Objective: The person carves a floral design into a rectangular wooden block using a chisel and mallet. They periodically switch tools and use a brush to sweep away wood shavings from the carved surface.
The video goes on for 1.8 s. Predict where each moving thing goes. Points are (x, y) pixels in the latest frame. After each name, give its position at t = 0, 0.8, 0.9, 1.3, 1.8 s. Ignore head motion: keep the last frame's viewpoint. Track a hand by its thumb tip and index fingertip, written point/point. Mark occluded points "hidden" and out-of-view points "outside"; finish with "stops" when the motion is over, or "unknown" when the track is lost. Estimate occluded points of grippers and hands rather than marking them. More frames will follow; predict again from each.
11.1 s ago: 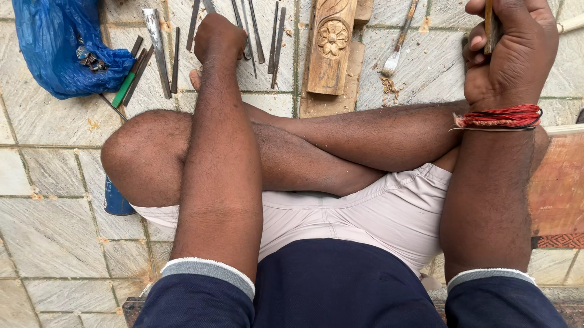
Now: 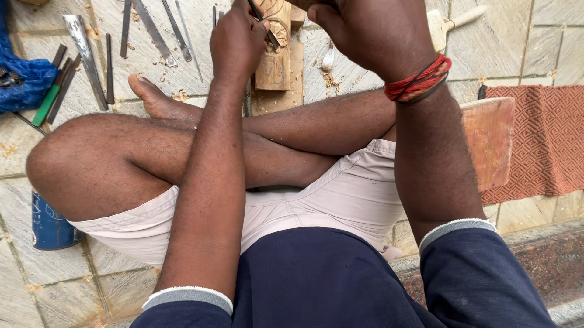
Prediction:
slim dark steel carving chisel: (264, 25) (280, 30) (278, 33) stops
brown wooden stick mallet: hidden (403, 30) (401, 33) (398, 37) (393, 38)
left hand: (267, 24)/(249, 8) (278, 18)/(274, 11) (277, 17)/(273, 12) (272, 18)/(265, 17) (276, 21)/(269, 18)
right hand: (314, 8)/(326, 7) (381, 14)/(374, 20) (380, 16)/(372, 27) (375, 18)/(367, 33) (371, 21)/(365, 33)

